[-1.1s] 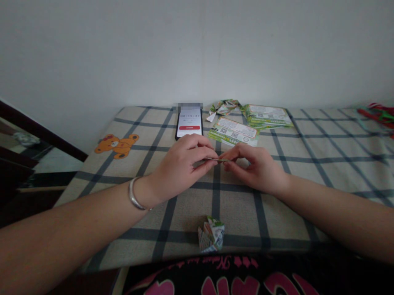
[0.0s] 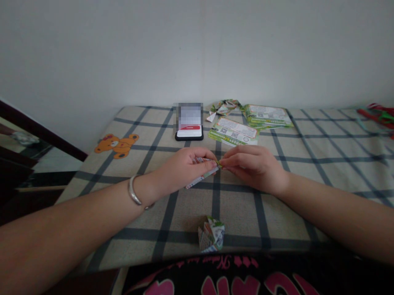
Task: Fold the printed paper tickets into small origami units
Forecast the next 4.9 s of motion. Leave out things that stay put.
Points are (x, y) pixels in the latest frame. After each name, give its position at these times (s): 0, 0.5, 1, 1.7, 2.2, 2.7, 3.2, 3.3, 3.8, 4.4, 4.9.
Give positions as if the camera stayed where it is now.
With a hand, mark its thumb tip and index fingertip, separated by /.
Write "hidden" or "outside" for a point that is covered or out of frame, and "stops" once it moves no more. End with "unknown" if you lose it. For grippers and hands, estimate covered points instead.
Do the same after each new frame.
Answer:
folded green and white paper ticket: (208, 168) (205, 162) (209, 167) (205, 164) (209, 158) (212, 158) (217, 157) (218, 156) (218, 155) (216, 160) (216, 162)
left hand: (218, 165)/(218, 169) (217, 164)/(215, 170) (215, 167)/(216, 170) (214, 164)/(215, 166) (217, 160)/(214, 161) (210, 155)/(206, 149) (218, 161)/(215, 150) (221, 167)/(216, 149) (219, 168)/(217, 147) (212, 163)/(216, 150) (209, 164)/(212, 157)
right hand: (227, 169)/(221, 170) (225, 170)/(223, 171) (224, 173)/(225, 173) (227, 170)/(227, 169) (224, 162)/(226, 161) (224, 157)/(226, 152) (223, 158)/(227, 148) (223, 158)/(226, 148) (221, 166)/(220, 149) (224, 163)/(219, 149) (227, 165)/(219, 154)

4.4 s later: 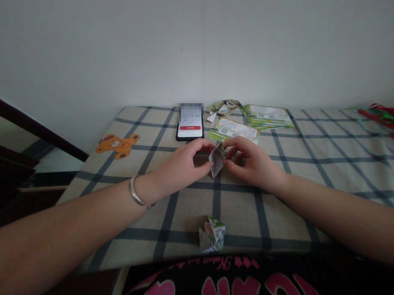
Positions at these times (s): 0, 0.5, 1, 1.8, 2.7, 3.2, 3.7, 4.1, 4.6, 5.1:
left hand: (213, 164)/(217, 150) (210, 164)/(212, 157) (210, 164)/(210, 162) (206, 164)/(207, 164) (204, 164)/(205, 166) (207, 168)/(213, 166) (206, 173)/(214, 165) (205, 171)/(210, 170) (209, 170)/(208, 165) (211, 163)/(210, 160)
right hand: (225, 163)/(220, 150) (227, 165)/(219, 154) (230, 166)/(217, 158) (230, 169)/(215, 166) (230, 173)/(219, 172) (230, 172)/(223, 173) (231, 170)/(230, 172) (233, 170)/(232, 174) (235, 167)/(229, 167) (229, 172)/(222, 162)

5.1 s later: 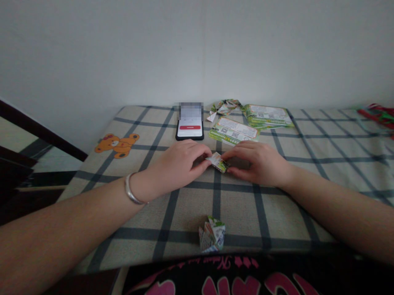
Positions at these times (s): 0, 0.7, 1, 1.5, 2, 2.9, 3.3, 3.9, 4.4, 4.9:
left hand: (211, 162)/(210, 159) (213, 161)/(212, 155) (212, 161)/(211, 158) (216, 161)/(211, 158) (210, 165)/(211, 157) (208, 163)/(210, 163) (206, 164)/(202, 162) (206, 164)/(199, 167) (209, 165)/(199, 167) (210, 159)/(200, 164)
right hand: (229, 171)/(222, 161) (228, 168)/(218, 163) (232, 164)/(222, 160) (225, 165)/(225, 162) (228, 164)/(221, 158) (227, 174)/(218, 173) (227, 170)/(225, 169) (227, 168)/(231, 171) (228, 165)/(226, 166) (226, 161)/(227, 159)

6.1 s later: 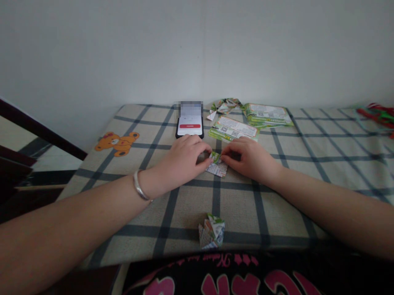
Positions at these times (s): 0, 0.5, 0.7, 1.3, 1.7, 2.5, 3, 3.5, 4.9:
left hand: (212, 160)/(210, 153) (211, 161)/(209, 153) (211, 162)/(211, 155) (207, 167)/(207, 168) (204, 169)/(208, 168) (200, 171)/(207, 169) (199, 169)/(204, 171) (198, 169)/(203, 174) (207, 167)/(208, 155)
right hand: (223, 158)/(223, 158) (224, 163)/(218, 161) (224, 163)/(218, 163) (225, 164)/(218, 164) (226, 164)/(219, 165) (226, 164)/(220, 167) (233, 163)/(222, 166) (236, 160)/(228, 165) (227, 161)/(224, 158)

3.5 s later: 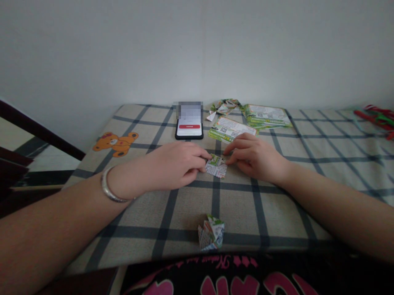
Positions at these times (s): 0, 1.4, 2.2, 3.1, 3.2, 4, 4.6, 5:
folded green and white paper ticket: (216, 166) (216, 166) (219, 157) (219, 166) (219, 166) (217, 166) (217, 162) (218, 162)
left hand: (198, 170)/(203, 175) (207, 168)/(208, 156) (208, 156)/(206, 157) (207, 165)/(210, 169) (206, 163)/(210, 167) (210, 167)/(207, 168) (207, 165)/(200, 168) (208, 167)/(202, 170)
right hand: (236, 160)/(228, 166) (227, 161)/(225, 159) (230, 161)/(225, 156) (229, 173)/(223, 165) (227, 174)/(221, 164) (227, 172)/(224, 166) (228, 167)/(231, 170) (229, 165)/(229, 167)

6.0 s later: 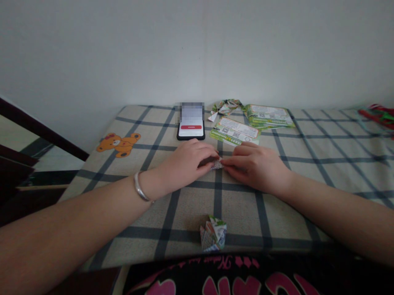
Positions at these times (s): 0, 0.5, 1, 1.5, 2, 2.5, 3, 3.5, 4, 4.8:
left hand: (214, 164)/(218, 159) (213, 165)/(220, 161) (214, 165)/(220, 162) (214, 165)/(221, 164) (212, 171)/(215, 168) (209, 172)/(216, 171) (209, 172)/(213, 170) (207, 172)/(215, 170) (202, 173)/(212, 170) (205, 169)/(212, 166)
right hand: (227, 167)/(223, 165) (226, 166)/(221, 164) (226, 166)/(221, 164) (227, 165)/(221, 165) (229, 169)/(222, 168) (231, 171)/(222, 171) (230, 172)/(224, 170) (235, 170)/(226, 172) stops

